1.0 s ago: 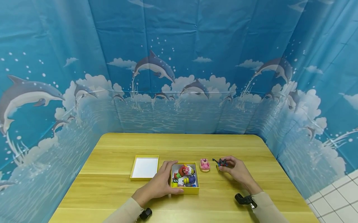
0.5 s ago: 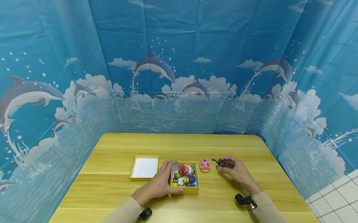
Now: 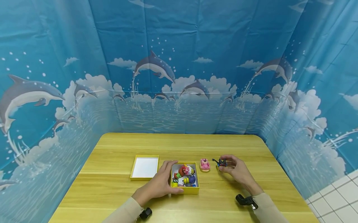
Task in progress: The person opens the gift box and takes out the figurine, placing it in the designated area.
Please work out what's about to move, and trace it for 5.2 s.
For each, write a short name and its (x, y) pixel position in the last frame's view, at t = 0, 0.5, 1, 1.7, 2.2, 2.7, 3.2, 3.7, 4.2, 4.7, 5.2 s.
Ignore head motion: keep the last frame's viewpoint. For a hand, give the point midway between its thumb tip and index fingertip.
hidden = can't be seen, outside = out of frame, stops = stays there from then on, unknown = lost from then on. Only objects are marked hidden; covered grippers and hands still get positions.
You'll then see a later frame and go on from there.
pink and white figurine with red cap: (187, 170) (187, 170) (187, 170) (187, 170) (187, 170) (186, 169) (189, 168) (189, 168) (189, 168) (188, 167) (192, 163)
right hand: (225, 162) (224, 156) (206, 161) (194, 170) (189, 172) (188, 172) (193, 168) (191, 170) (193, 168) (193, 165) (196, 161)

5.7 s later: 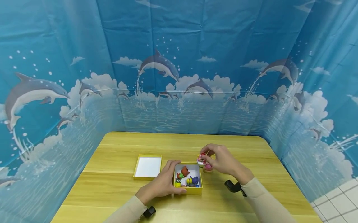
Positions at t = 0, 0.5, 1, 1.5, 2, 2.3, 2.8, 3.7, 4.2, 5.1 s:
pink and white figurine with red cap: (201, 160) (213, 155) (233, 152) (237, 160) (239, 164) stops
right hand: (206, 156) (219, 152) (238, 148) (242, 156) (245, 161) (245, 163) (245, 162) (218, 157) (194, 171) (189, 172)

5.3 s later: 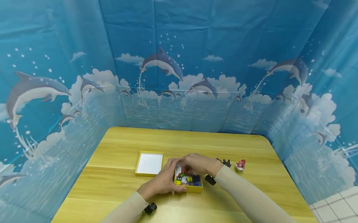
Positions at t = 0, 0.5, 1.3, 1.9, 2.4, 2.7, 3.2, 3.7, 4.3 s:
red-haired mermaid figurine: (185, 172) (185, 172) (185, 172) (187, 171) (188, 170) (188, 169) (191, 169) (197, 166) (202, 167)
right hand: (190, 174) (191, 176) (189, 173) (191, 172) (192, 170) (193, 169) (195, 170) (197, 168) (201, 166)

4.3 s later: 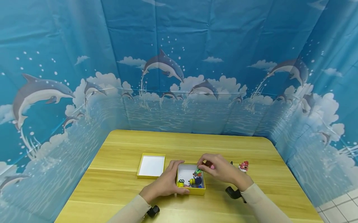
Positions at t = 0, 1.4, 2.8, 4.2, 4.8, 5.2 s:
red-haired mermaid figurine: (204, 168) (217, 166) (244, 161) (256, 166) stops
right hand: (203, 167) (219, 162) (250, 158) (260, 165) (259, 168) (260, 169)

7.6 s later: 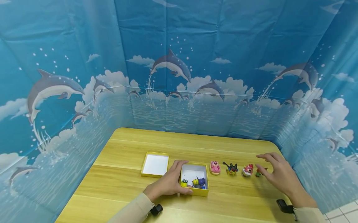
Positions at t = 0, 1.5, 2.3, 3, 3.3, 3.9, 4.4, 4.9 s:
yellow minion figurine: (184, 183) (184, 183) (184, 183) (186, 180) (186, 180) (189, 178) (191, 175) (193, 175)
right hand: (262, 162) (201, 178) (193, 185) (191, 177) (191, 181) (194, 180) (195, 177) (197, 177)

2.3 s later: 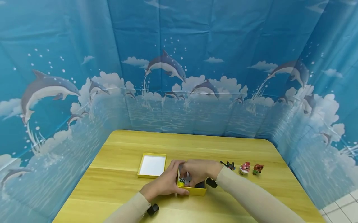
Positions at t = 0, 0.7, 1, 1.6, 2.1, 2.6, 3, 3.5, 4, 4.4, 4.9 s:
yellow minion figurine: (182, 183) (183, 179) (183, 179) (185, 177) (187, 174) (189, 174) (191, 174) (194, 173) (198, 172) (203, 170) (208, 171)
right hand: (190, 184) (188, 176) (188, 180) (191, 179) (192, 175) (193, 175) (193, 176) (195, 175) (199, 174) (204, 172) (209, 172)

